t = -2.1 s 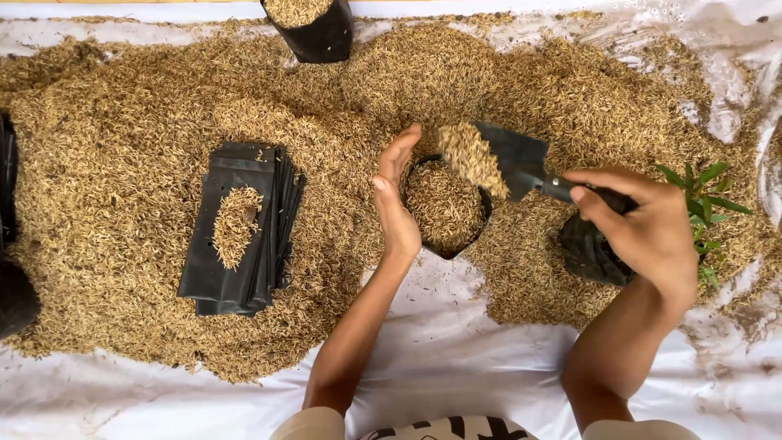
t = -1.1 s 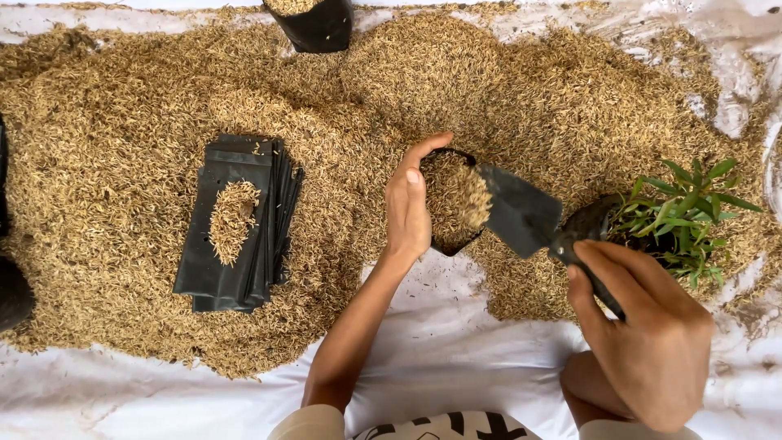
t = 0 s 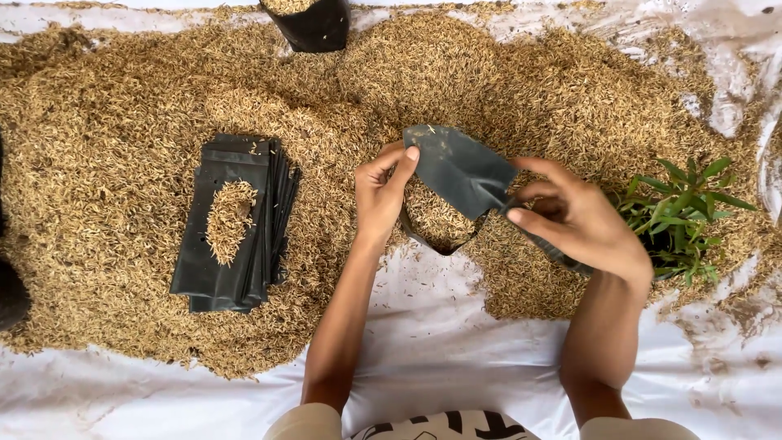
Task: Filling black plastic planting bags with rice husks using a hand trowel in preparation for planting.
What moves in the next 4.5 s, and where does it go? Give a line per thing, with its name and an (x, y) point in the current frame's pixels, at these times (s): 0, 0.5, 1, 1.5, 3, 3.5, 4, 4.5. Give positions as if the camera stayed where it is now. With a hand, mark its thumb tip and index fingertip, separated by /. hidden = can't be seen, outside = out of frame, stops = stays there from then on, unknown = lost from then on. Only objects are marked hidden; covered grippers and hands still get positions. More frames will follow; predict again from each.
dark metal hand trowel: (479, 183) (499, 184) (564, 141) (543, 146) (567, 129) (531, 133) (544, 127) (517, 138)
left hand: (418, 156)/(426, 150) (414, 151)/(435, 141) (401, 149)/(436, 139) (397, 144)/(438, 137) (397, 144)/(435, 139) (392, 142)/(434, 136) stops
right hand: (515, 220)/(507, 167) (505, 199)/(498, 194) (552, 159)/(540, 158) (527, 165)/(517, 166) (554, 138)/(547, 141) (516, 137)/(513, 141) (531, 135)/(526, 139) (509, 146)/(507, 149)

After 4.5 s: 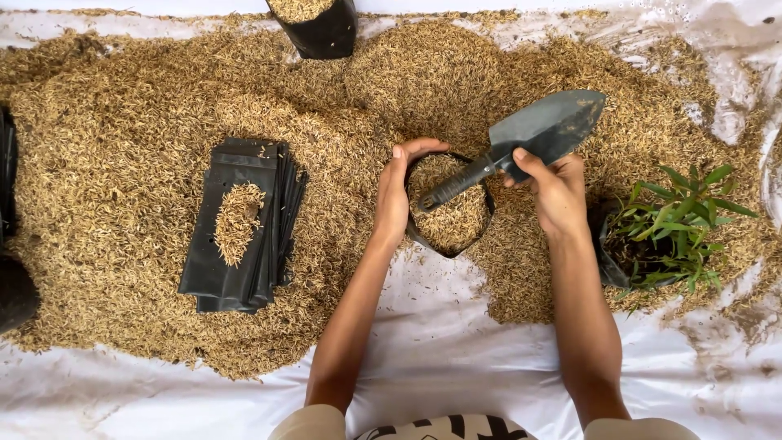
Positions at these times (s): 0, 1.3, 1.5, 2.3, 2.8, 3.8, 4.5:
dark metal hand trowel: (522, 143) (605, 148) (605, 153) (558, 168) (543, 177) (562, 152) (534, 141)
left hand: (396, 146)/(439, 142) (406, 154)/(442, 148) (409, 156)/(442, 148) (395, 148)/(442, 143) stops
right hand: (514, 151)/(512, 154) (589, 162)/(588, 194) (586, 165)/(582, 195) (536, 162)/(530, 162) (520, 175)/(516, 170) (550, 161)/(541, 175) (532, 145)/(526, 153)

